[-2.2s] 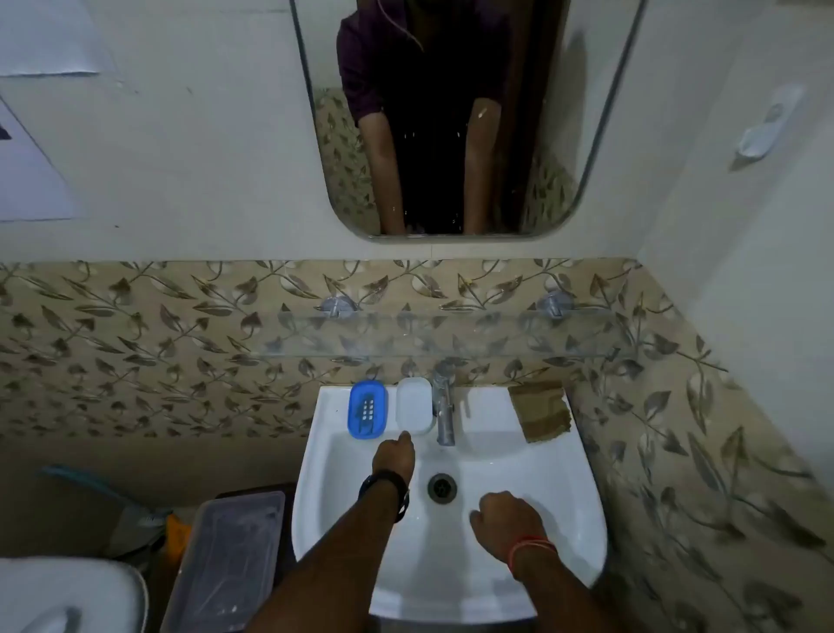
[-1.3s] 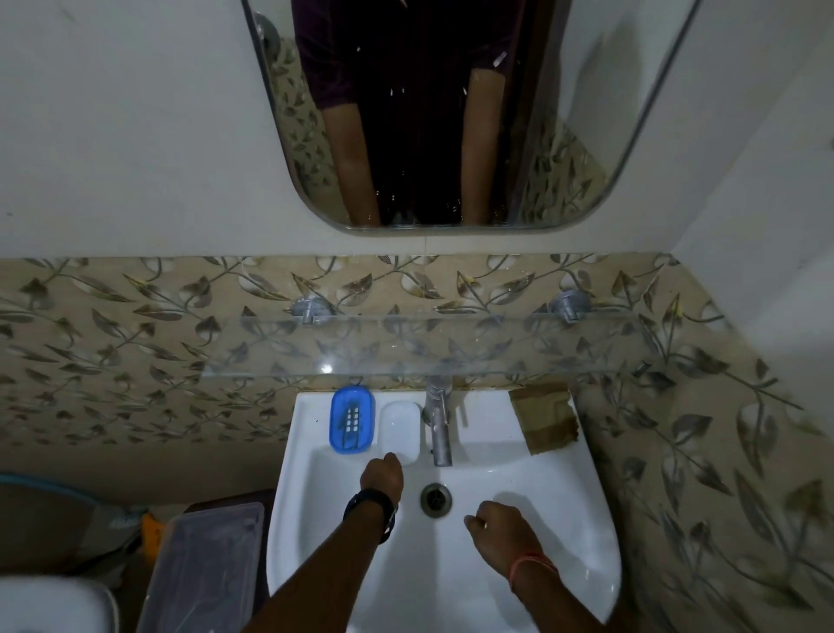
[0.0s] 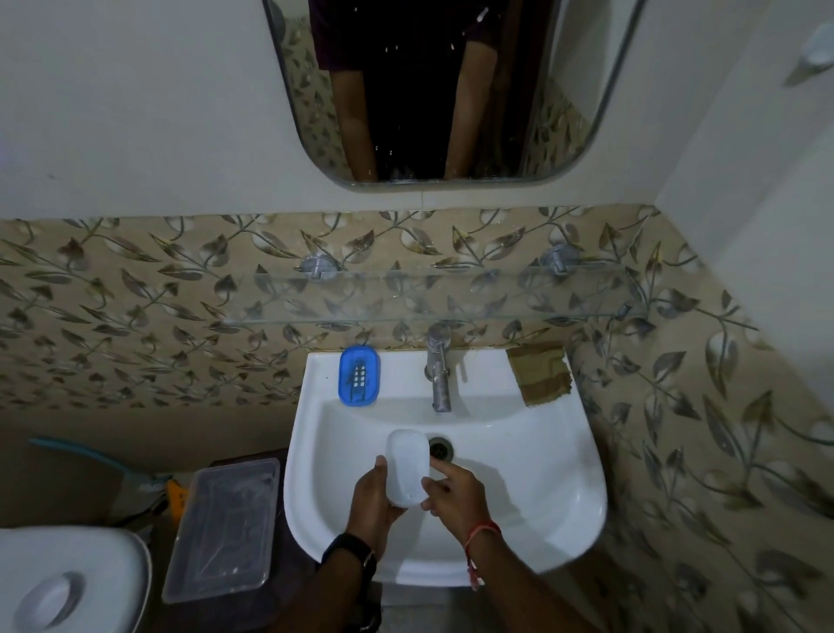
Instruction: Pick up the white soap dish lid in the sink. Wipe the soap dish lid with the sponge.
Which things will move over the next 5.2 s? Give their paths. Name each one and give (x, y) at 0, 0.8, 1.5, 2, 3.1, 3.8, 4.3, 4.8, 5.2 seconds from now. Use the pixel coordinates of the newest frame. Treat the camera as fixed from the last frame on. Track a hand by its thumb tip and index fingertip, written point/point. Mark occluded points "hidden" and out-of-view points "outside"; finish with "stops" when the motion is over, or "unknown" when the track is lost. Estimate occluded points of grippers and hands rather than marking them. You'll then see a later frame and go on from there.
white soap dish lid: (408, 467) (403, 430) (390, 439) (405, 446) (443, 430) (436, 410) (427, 414) (431, 432) (424, 426)
olive-brown sponge cloth: (538, 372) (539, 367) (531, 357) (435, 419) (467, 404) (442, 430) (459, 435) (456, 393) (441, 414)
left hand: (383, 457)/(403, 462) (401, 439)/(386, 424) (385, 454)/(374, 446) (386, 430)/(404, 420) (432, 418)/(451, 403) (420, 411)/(435, 396) (431, 409)/(433, 394) (428, 406)/(435, 397) (416, 415)/(417, 410)
right hand: (425, 481)/(430, 456) (528, 394)/(544, 380) (535, 363)/(530, 365) (429, 435)/(433, 418) (459, 412)/(456, 414) (430, 446)/(427, 457) (457, 435)/(449, 425) (466, 414)/(450, 386) (457, 442)/(442, 404)

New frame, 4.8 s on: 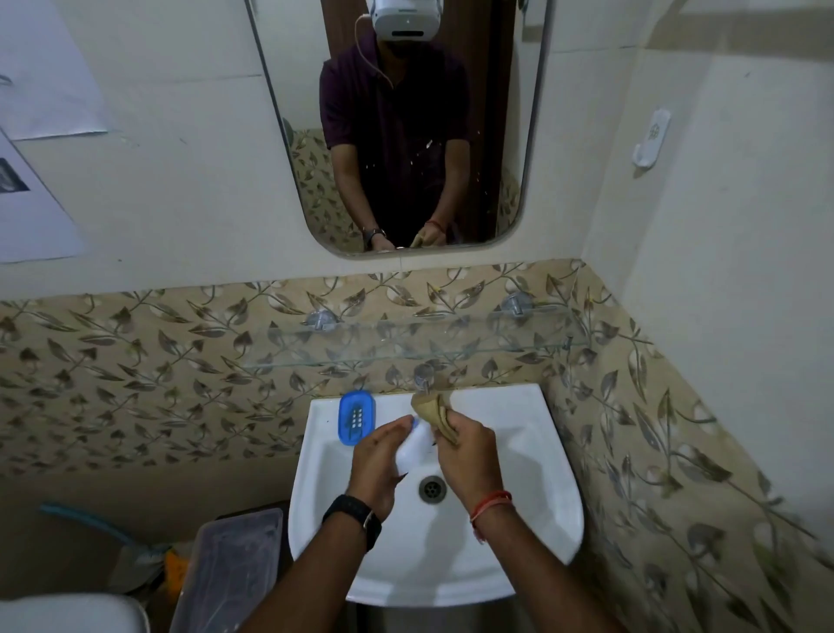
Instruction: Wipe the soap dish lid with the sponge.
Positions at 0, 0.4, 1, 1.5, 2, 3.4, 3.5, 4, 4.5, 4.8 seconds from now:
white soap dish lid: (413, 445) (409, 442) (418, 442) (423, 465) (424, 452) (409, 427) (414, 431) (406, 415) (416, 435) (413, 436)
olive-brown sponge cloth: (434, 414) (421, 431) (447, 406) (463, 425) (459, 415) (461, 425) (465, 422) (448, 439) (458, 431) (453, 459)
left hand: (410, 423)/(417, 417) (402, 434)/(403, 430) (407, 433)/(404, 422) (421, 435)/(427, 441) (438, 434)/(436, 432) (368, 404)/(385, 409) (366, 397)/(380, 407) (372, 398)/(388, 405) (390, 408)/(404, 403) (386, 414)/(395, 406)
right hand: (440, 427)/(426, 404) (434, 450)/(420, 418) (446, 418)/(436, 407) (447, 430)/(446, 423) (450, 416)/(437, 414) (442, 428)/(445, 420) (446, 429)/(448, 420) (435, 427)/(434, 431) (443, 431)/(444, 431) (450, 452)/(439, 450)

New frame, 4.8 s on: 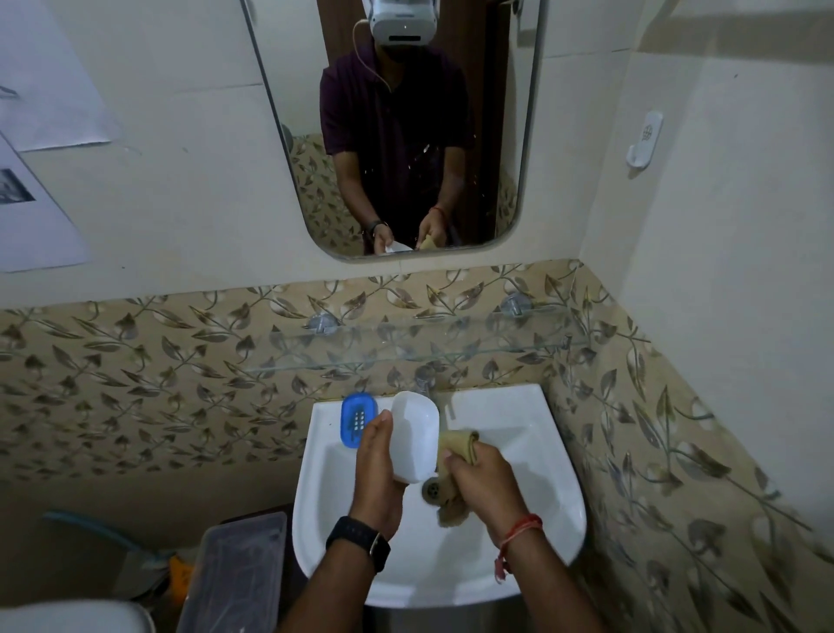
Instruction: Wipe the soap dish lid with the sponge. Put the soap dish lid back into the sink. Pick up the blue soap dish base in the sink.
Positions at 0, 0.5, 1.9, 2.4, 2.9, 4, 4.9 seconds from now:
white soap dish lid: (414, 437) (420, 421) (432, 423) (390, 468) hidden (388, 404) (388, 404)
blue soap dish base: (357, 419) (357, 419) (357, 419) (357, 419) (357, 419) hidden (362, 450)
olive-brown sponge cloth: (455, 459) (420, 441) (415, 453) (499, 485) hidden hidden (394, 433)
left hand: (388, 416)/(397, 408) (405, 415)/(421, 406) (445, 469)/(395, 387) (374, 450)/(382, 450) unknown
right hand: (451, 452)/(441, 450) (416, 447)/(414, 451) (410, 461)/(400, 467) (494, 474)/(497, 484) unknown

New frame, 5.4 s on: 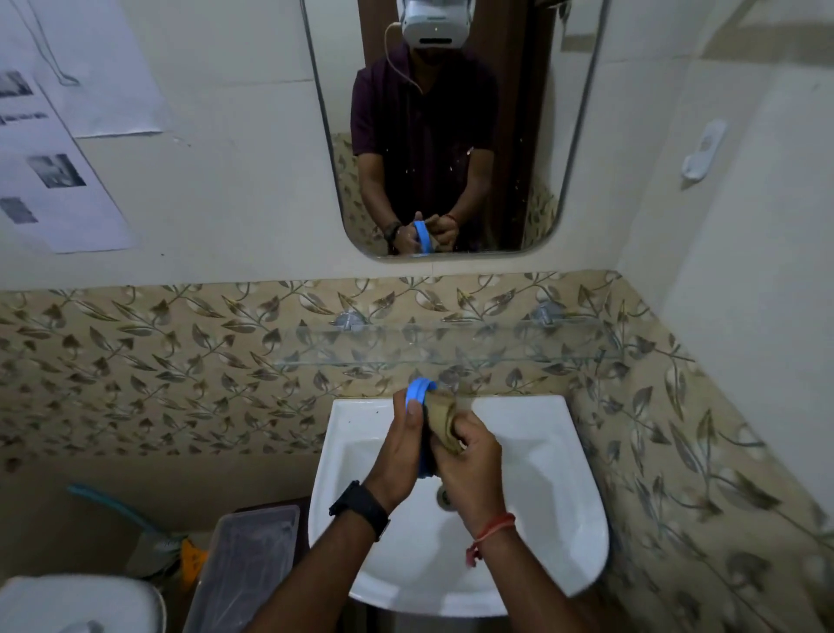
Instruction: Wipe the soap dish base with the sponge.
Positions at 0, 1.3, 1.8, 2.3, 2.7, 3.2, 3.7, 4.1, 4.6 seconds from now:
blue soap dish base: (422, 426) (416, 418) (432, 429) (410, 425) (400, 423) (397, 419) (411, 416) (406, 405) (402, 401)
olive-brown sponge cloth: (442, 420) (437, 423) (450, 395) (418, 432) (470, 385) (420, 422) (435, 416) (434, 428) (433, 397)
left hand: (423, 397)/(436, 388) (390, 371)/(440, 373) (416, 378)/(467, 387) (388, 380)/(433, 386) (365, 386)/(418, 395) (362, 378)/(411, 375) (413, 388)/(429, 375) (385, 369)/(408, 354) (379, 365)/(411, 350)
right hand: (426, 427)/(422, 426) (426, 418)/(437, 440) (440, 390)/(449, 413) (419, 444)/(415, 457) (470, 400)/(467, 403) (439, 438)/(438, 446) (424, 401)/(414, 395) (431, 432)/(435, 449) (428, 396)/(437, 419)

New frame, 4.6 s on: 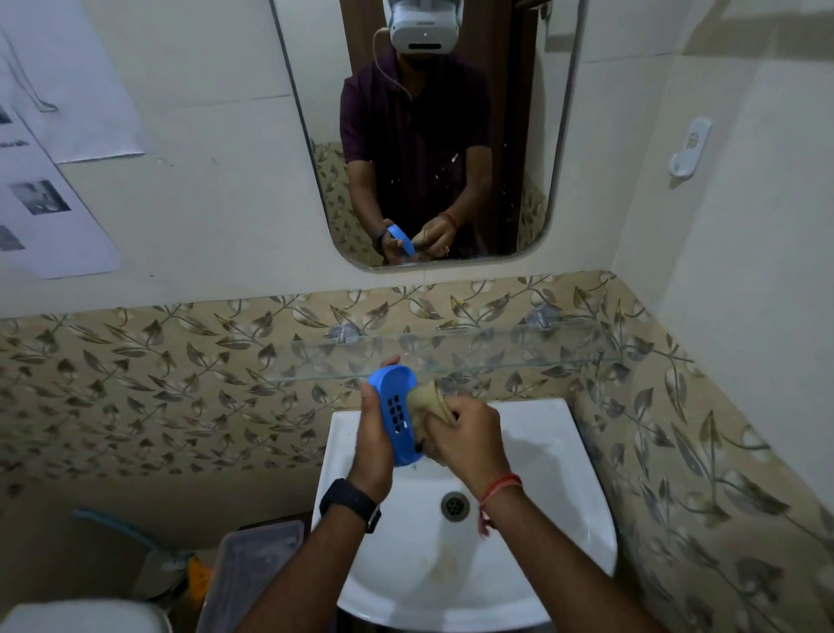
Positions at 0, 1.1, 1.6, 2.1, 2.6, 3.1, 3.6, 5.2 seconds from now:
blue soap dish base: (397, 415) (389, 409) (436, 423) (424, 429) (412, 421) (394, 420) (399, 438) (390, 435)
olive-brown sponge cloth: (429, 410) (444, 463) (476, 380) (448, 387) (429, 396) (470, 381) (426, 497) (425, 466)
left hand: (372, 380)/(405, 362) (349, 381)/(395, 376) (452, 440)/(429, 394) (408, 396)/(453, 401) (394, 384)/(445, 394) (363, 390)/(431, 407) (364, 407)/(424, 418) (376, 410)/(410, 414)
right hand: (423, 408)/(433, 433) (442, 441)/(429, 439) (460, 382)/(450, 384) (440, 397)/(439, 407) (435, 399)/(423, 370) (469, 397)/(459, 358) (439, 496)/(404, 483) (420, 467)/(424, 479)

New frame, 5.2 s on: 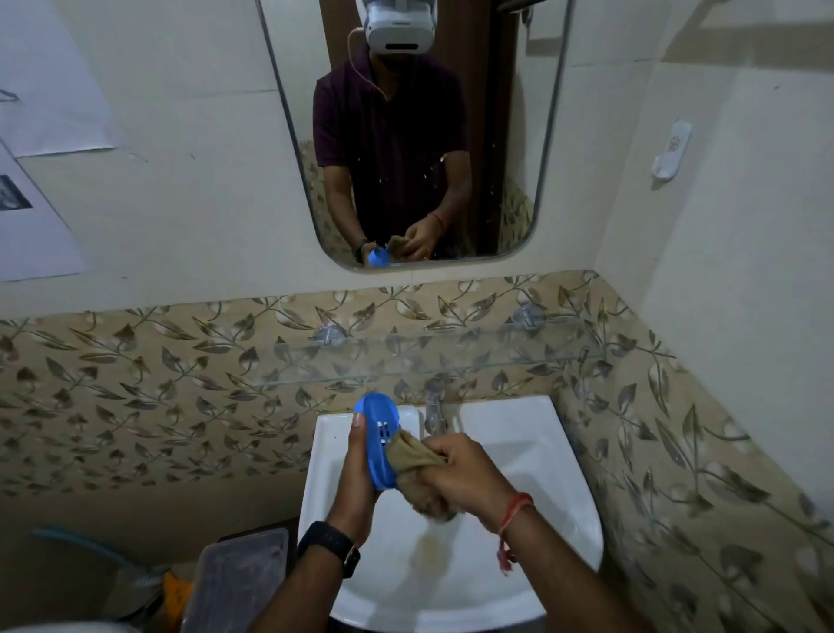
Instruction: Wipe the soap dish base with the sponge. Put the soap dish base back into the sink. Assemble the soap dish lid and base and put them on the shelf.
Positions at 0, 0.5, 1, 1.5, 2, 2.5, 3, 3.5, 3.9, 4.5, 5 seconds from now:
white soap dish lid: (409, 420) (409, 420) (409, 420) (409, 420) (409, 420) (398, 431) (394, 484) (419, 423) (402, 423) stops
blue soap dish base: (380, 439) (368, 442) (372, 436) (367, 430) (344, 440) (346, 444) (346, 450) (370, 450) (379, 440) (377, 434) (377, 433)
olive-brown sponge cloth: (417, 469) (516, 425) (512, 422) stops
left hand: (367, 414)/(400, 416) (382, 421)/(379, 444) (380, 420)/(383, 432) (372, 417)/(375, 421) (347, 424)/(351, 435) (347, 428)/(349, 441) (343, 441)/(347, 439) (357, 454)/(368, 445) (369, 439)/(382, 414) (376, 426)/(403, 412) (378, 422)/(407, 411)
right hand: (413, 470)/(417, 482) (521, 422)/(519, 426) unknown

